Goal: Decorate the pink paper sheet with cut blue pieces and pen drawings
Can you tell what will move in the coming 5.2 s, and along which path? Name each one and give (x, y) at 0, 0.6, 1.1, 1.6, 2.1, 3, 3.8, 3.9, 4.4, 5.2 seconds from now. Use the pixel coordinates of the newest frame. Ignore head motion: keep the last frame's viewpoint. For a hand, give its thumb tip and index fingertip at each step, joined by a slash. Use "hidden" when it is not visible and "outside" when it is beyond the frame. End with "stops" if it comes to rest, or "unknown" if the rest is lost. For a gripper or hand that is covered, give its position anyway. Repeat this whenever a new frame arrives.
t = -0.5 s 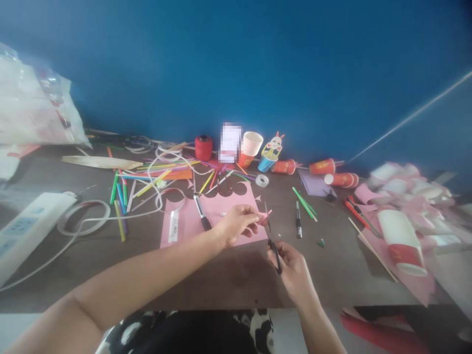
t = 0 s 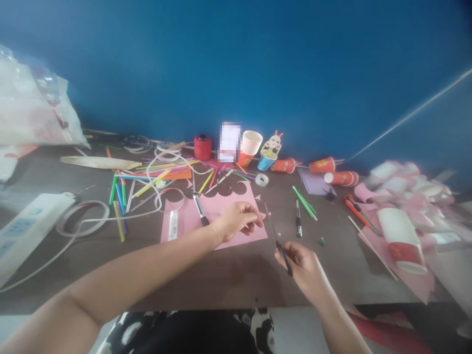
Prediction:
black-handled scissors: (280, 247) (282, 252) (280, 252) (275, 247) (273, 248) (274, 249) (279, 253) (279, 253) (279, 255) (287, 259)
small pink paper piece: (262, 217) (263, 222) (262, 222) (261, 216) (260, 216) (261, 218) (263, 220) (262, 220) (263, 221) (269, 223)
left hand: (265, 217)/(259, 219) (265, 223)/(261, 224) (261, 224)/(261, 224) (263, 218)/(260, 219) (260, 218)/(260, 220) (263, 218)/(261, 221) (264, 219)/(260, 221) (264, 219)/(260, 221) (265, 219)/(261, 222) (270, 223)/(268, 226)
right hand: (275, 252)/(279, 260) (279, 258)/(282, 264) (277, 258)/(283, 265) (271, 257)/(275, 262) (269, 257)/(272, 261) (271, 256)/(273, 262) (275, 259)/(284, 269) (275, 259)/(284, 269) (276, 260)/(284, 270) (283, 267)/(295, 276)

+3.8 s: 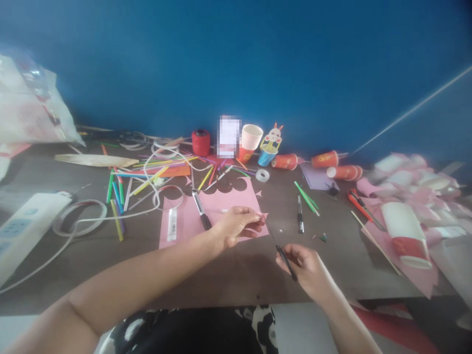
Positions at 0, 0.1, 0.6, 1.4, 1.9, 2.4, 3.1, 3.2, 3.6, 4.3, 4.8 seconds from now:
black-handled scissors: (280, 251) (280, 251) (281, 252) (289, 256) (304, 263) (308, 266) (308, 267) (307, 267) (308, 269) stops
small pink paper piece: (263, 217) (263, 217) (264, 219) (270, 221) (282, 227) (285, 232) (284, 234) (283, 234) (281, 237) (280, 238) (278, 240)
left hand: (265, 216)/(261, 219) (265, 216)/(261, 218) (265, 216)/(262, 219) (271, 220)/(269, 224) (282, 226)/(279, 228) (286, 230)/(283, 232) (288, 232)/(283, 234) (287, 233)/(282, 234) (285, 236)/(281, 237) (286, 238)/(280, 239) (283, 241)/(279, 239)
right hand: (276, 257)/(285, 266) (276, 257)/(286, 266) (277, 258)/(286, 268) (285, 265)/(296, 274) (300, 273)/(314, 281) (304, 279)/(316, 285) (303, 278)/(317, 287) (303, 278)/(315, 287) (304, 280)/(310, 288) (304, 281)/(313, 291) (305, 284)/(314, 291)

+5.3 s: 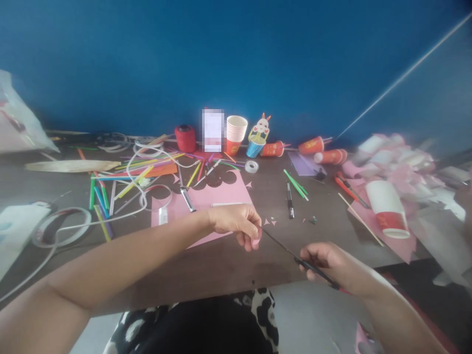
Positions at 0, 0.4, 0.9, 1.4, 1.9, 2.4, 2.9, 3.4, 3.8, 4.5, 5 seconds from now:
black-handled scissors: (299, 260) (298, 261) (296, 261) (295, 260) (294, 255) (292, 260) (292, 260) (287, 235) (278, 231) stops
small pink paper piece: (260, 233) (258, 235) (257, 236) (257, 236) (257, 231) (255, 233) (254, 234) (250, 220) (244, 216) (239, 214) (232, 210)
left hand: (258, 241)/(258, 240) (255, 245)/(255, 245) (253, 244)/(253, 244) (253, 245)/(254, 244) (253, 242)/(254, 243) (252, 239)/(253, 241) (250, 240)/(251, 243) (254, 216)/(249, 218) (246, 212)/(240, 212) (243, 213)/(240, 209) (230, 208)/(230, 212)
right hand: (301, 272)/(306, 274) (300, 277)/(303, 275) (296, 276)/(303, 275) (296, 275)/(303, 275) (295, 267)/(303, 270) (295, 272)/(299, 274) (293, 272)/(301, 276) (287, 242)/(295, 247) (284, 241)/(288, 241) (253, 217)/(251, 219) (233, 208)/(233, 214)

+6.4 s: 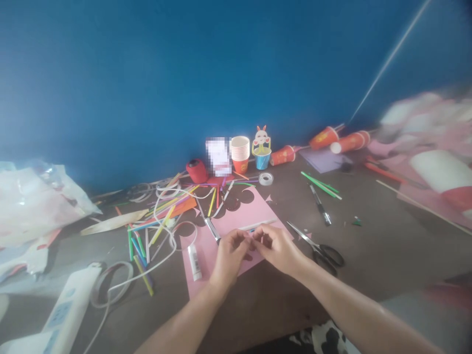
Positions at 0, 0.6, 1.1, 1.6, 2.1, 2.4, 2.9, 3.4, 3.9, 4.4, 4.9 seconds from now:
small pink paper piece: (251, 236) (267, 216) (264, 203) (264, 212) (267, 213) (269, 210) (269, 208) (267, 212) (266, 216) hidden hidden
black and silver marker: (212, 230) (212, 230) (212, 230) (212, 230) (212, 230) (212, 230) (212, 230) (212, 230) (212, 230) (216, 246) (208, 228)
black marker cap: (225, 252) (225, 252) (225, 252) (225, 252) (225, 252) (225, 252) hidden hidden hidden (225, 262) (228, 253)
left hand: (252, 238)/(251, 241) (264, 258)/(266, 243) (262, 283)/(266, 262) (255, 244)/(259, 242) (250, 231)/(267, 217) (258, 226)/(267, 213) (258, 227)/(265, 218) (258, 228)/(265, 221) (258, 233)/(264, 226) (217, 238)/(207, 231) (211, 226)/(206, 213)
right hand: (253, 241)/(255, 244) (264, 221)/(269, 225) (260, 205)/(266, 210) (264, 213)/(268, 219) (270, 216)/(273, 220) (273, 212)/(274, 216) (275, 208)/(273, 211) (276, 212)/(270, 211) (273, 213)/(273, 215) (273, 204)/(274, 207) (272, 204)/(273, 210)

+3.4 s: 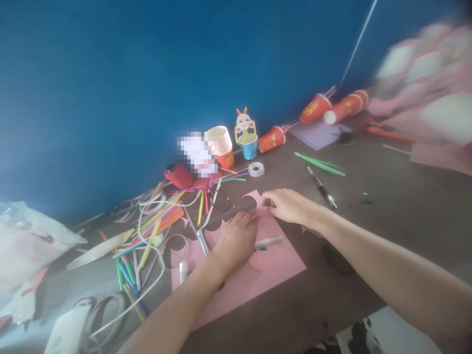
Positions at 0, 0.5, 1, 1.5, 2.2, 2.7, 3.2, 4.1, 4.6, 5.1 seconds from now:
black and silver marker: (204, 245) (204, 245) (210, 259) (187, 247) (268, 262) (306, 302) (381, 178) (279, 187) stops
black marker cap: hidden hidden (211, 289) (190, 306) outside outside outside (270, 241) stops
left hand: (253, 229)/(260, 219) (254, 236)/(260, 226) (209, 250)/(198, 243) (189, 246)/(185, 228) (265, 303)/(261, 274) outside outside (278, 238)/(278, 220) stops
right hand: (272, 207)/(265, 207) (268, 209)/(269, 211) (265, 200)/(268, 202) (260, 204)/(264, 209) (266, 286)/(263, 280) (283, 344)/(300, 335) (416, 136)/(375, 177) (266, 190)/(271, 195) stops

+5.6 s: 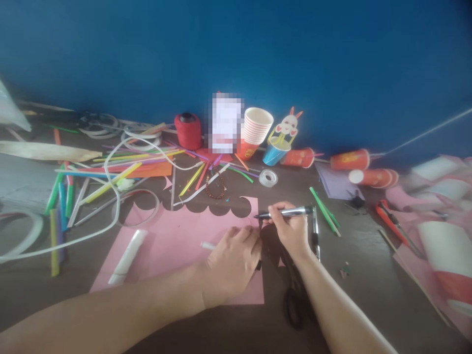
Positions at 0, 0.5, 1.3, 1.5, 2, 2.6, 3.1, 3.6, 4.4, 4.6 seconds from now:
black marker cap: (259, 265) (259, 265) (258, 265) (258, 265) (259, 265) (239, 212) (255, 204) stops
left hand: (254, 259)/(264, 241) (254, 260)/(264, 241) (254, 260)/(262, 242) (254, 259)/(263, 241) (255, 260)/(262, 242) (242, 215)/(246, 217) (258, 214)/(255, 214) stops

